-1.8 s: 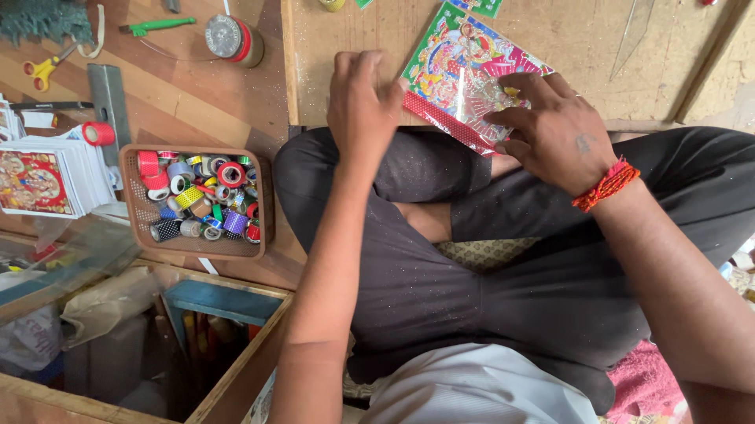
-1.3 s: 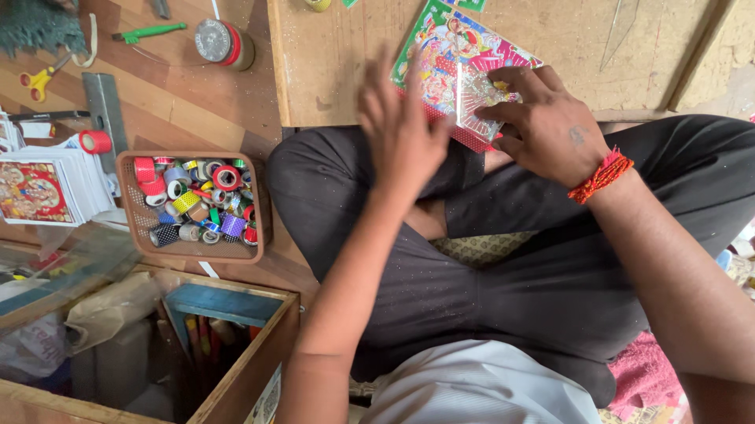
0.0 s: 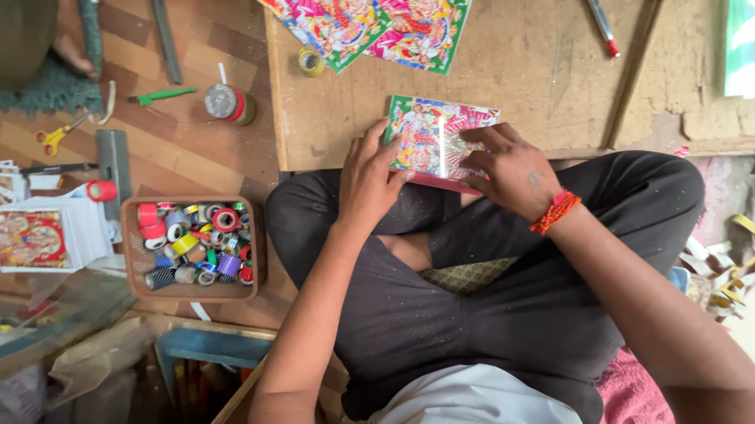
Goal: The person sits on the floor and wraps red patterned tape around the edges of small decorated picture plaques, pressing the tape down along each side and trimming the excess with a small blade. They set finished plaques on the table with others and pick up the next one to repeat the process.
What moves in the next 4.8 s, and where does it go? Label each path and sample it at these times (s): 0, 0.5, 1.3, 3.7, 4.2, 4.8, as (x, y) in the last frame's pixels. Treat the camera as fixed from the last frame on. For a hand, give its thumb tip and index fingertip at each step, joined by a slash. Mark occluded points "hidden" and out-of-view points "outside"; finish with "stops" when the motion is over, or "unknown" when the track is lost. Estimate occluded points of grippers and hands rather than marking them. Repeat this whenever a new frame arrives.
glass-covered deity picture plaque: (441, 141) (440, 140) (446, 141) hidden (452, 215) (475, 192)
left hand: (411, 174)/(400, 136) (404, 179)/(400, 139) (375, 169)/(395, 145) unknown
right hand: (467, 182)/(466, 168) (472, 189)/(461, 162) (396, 166)/(377, 95) (450, 209)/(443, 190) (452, 231)/(453, 214) (492, 215)/(501, 185)

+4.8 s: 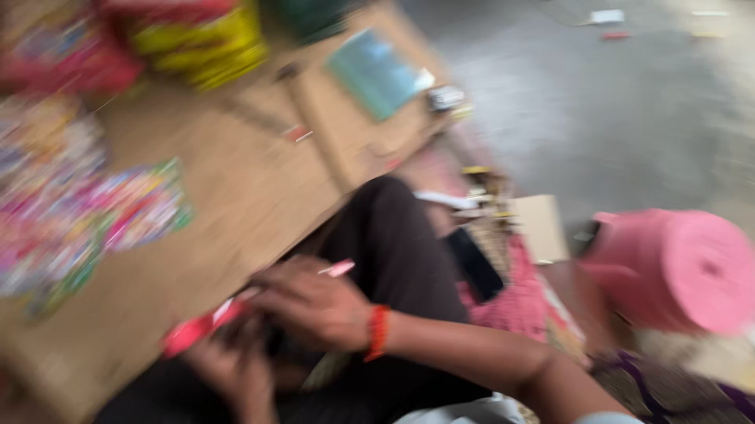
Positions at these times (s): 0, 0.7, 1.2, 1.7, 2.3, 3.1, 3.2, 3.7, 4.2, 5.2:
glass-covered deity picture plaque: (265, 300) (274, 300) (284, 302) (259, 332) (263, 351) (271, 326) (273, 322) (294, 312) (294, 319) (259, 338)
red polka-dot tape roll: (185, 337) (187, 336) (187, 336) (166, 361) (181, 370) (186, 328) (148, 334) (117, 345) (113, 369) (139, 337)
left hand: (251, 309)/(187, 306) (255, 319)/(160, 316) (252, 319)/(165, 321) (223, 351)/(153, 335) (227, 375)/(176, 334) (292, 342)/(171, 298) (223, 335)/(113, 292) (202, 313)/(92, 297) (196, 332)/(81, 322) (200, 318)/(115, 303)
right hand: (278, 316)/(252, 296) (254, 322)/(220, 308) (326, 286)/(311, 272) (316, 305)/(298, 300) (321, 331)/(323, 321) (299, 336)/(289, 309) (297, 331)/(293, 308) (307, 315)/(310, 291) (310, 325)/(309, 298) (310, 284)/(294, 272)

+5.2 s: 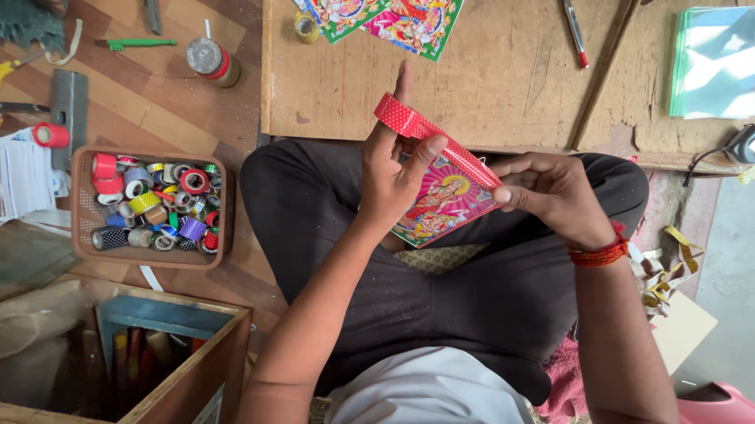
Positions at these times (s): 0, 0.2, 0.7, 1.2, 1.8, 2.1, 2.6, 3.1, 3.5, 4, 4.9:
glass-covered deity picture plaque: (442, 194) (442, 195) (464, 203) (441, 179) (436, 181) (437, 183) (441, 182) (442, 175) (437, 177) (431, 176) (442, 182)
red polka-dot tape roll: (396, 114) (398, 114) (419, 113) (383, 111) (368, 114) (364, 119) (364, 125) stops
small clear glass strip: (539, 73) (539, 73) (539, 73) (539, 73) (539, 73) (539, 73) (530, 90) (519, 110) (490, 125) (472, 129) (507, 147)
left hand: (444, 140)/(405, 75) (444, 139)/(406, 75) (466, 144)/(431, 74) (438, 147)/(386, 79) (419, 131)/(371, 77) (418, 135)/(365, 82) (427, 156)/(367, 94) stops
right hand: (501, 193)/(493, 173) (500, 204)/(491, 166) (462, 162)/(455, 113) (454, 177)/(482, 122) (467, 198)/(453, 165) (475, 223)/(481, 193) (525, 93)/(554, 63) (528, 102)/(543, 93) (479, 140)/(503, 132) (467, 137)/(494, 128) (498, 160)/(529, 158)

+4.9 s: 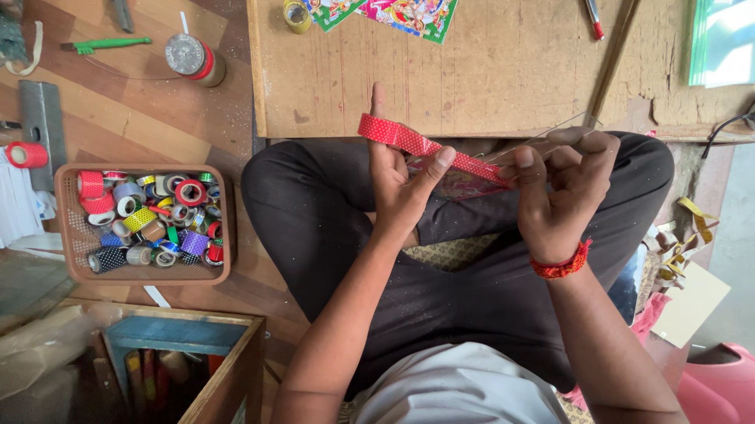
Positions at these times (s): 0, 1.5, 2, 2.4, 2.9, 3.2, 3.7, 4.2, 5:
glass-covered deity picture plaque: (466, 179) (461, 176) (464, 175) (457, 177) (461, 182) (462, 178) (439, 181) (432, 179) (460, 194)
red polka-dot tape roll: (377, 130) (377, 130) (377, 129) (373, 131) (373, 135) (375, 135) (373, 155) (374, 154) (376, 165)
small clear glass strip: (539, 139) (529, 151) (509, 103) (496, 70) stops
left hand: (450, 153)/(381, 89) (450, 152)/(381, 90) (448, 152)/(378, 90) (445, 155)/(373, 94) (445, 156)/(367, 94) (445, 156)/(373, 94) (429, 176)/(365, 117) (428, 177)/(364, 115) (438, 190)/(367, 121)
right hand: (525, 152)/(561, 148) (519, 158)/(558, 159) (541, 91)/(572, 55) (476, 186)/(479, 162) (480, 189)/(498, 177) (477, 186)/(479, 171) (473, 194)/(455, 165) (436, 188)/(416, 156) (479, 202)/(507, 183)

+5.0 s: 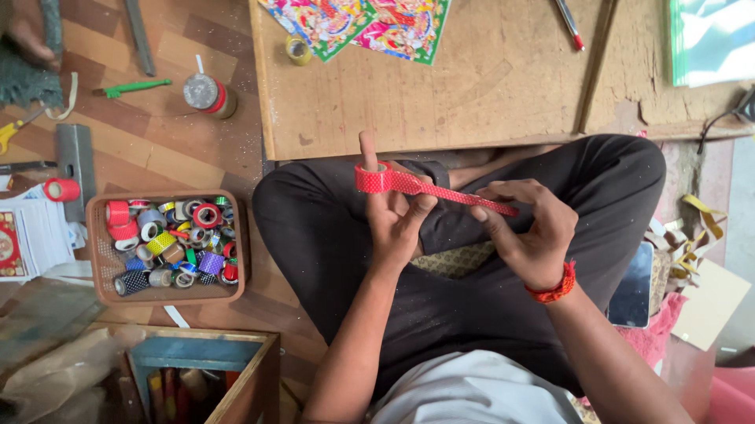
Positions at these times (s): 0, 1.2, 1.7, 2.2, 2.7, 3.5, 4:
glass-covered deity picture plaque: (454, 200) (437, 221) (452, 219) (426, 195) (445, 169) (438, 169) (436, 168)
red polka-dot tape roll: (374, 178) (397, 239) (367, 230) (401, 188) (455, 139) (357, 119) (361, 118)
left hand: (432, 197)/(365, 139) (457, 245)/(395, 190) (446, 246)/(352, 177) (454, 213)/(415, 142) (481, 181)/(460, 107) (392, 124)/(358, 87) (395, 124)/(359, 88)
right hand: (473, 206)/(497, 186) (483, 242)/(494, 223) (488, 239)/(508, 235) (470, 221)/(481, 202) (473, 188)/(478, 177) (478, 180)/(485, 176) (485, 177)/(488, 165)

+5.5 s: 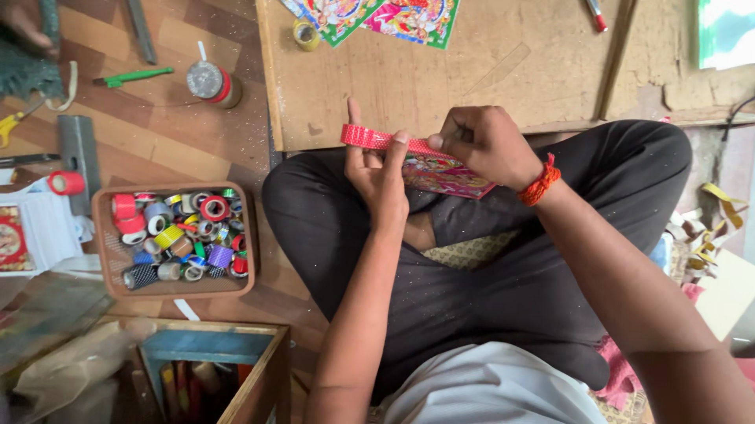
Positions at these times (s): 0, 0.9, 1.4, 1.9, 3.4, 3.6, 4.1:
glass-covered deity picture plaque: (444, 168) (448, 168) (448, 166) (456, 176) (469, 151) stops
red polka-dot tape roll: (357, 135) (363, 143) (367, 146) (371, 147) (405, 82) (405, 84) (408, 89)
left hand: (405, 137)/(355, 104) (400, 149)/(352, 121) (408, 160)/(357, 117) (414, 162)/(360, 118) (453, 98)/(408, 46) (452, 101)/(410, 50) (454, 104)/(416, 50)
right hand: (433, 143)/(454, 146) (491, 196)/(500, 145) (409, 164)/(399, 140) (498, 185)/(490, 160) (481, 169)/(484, 147) stops

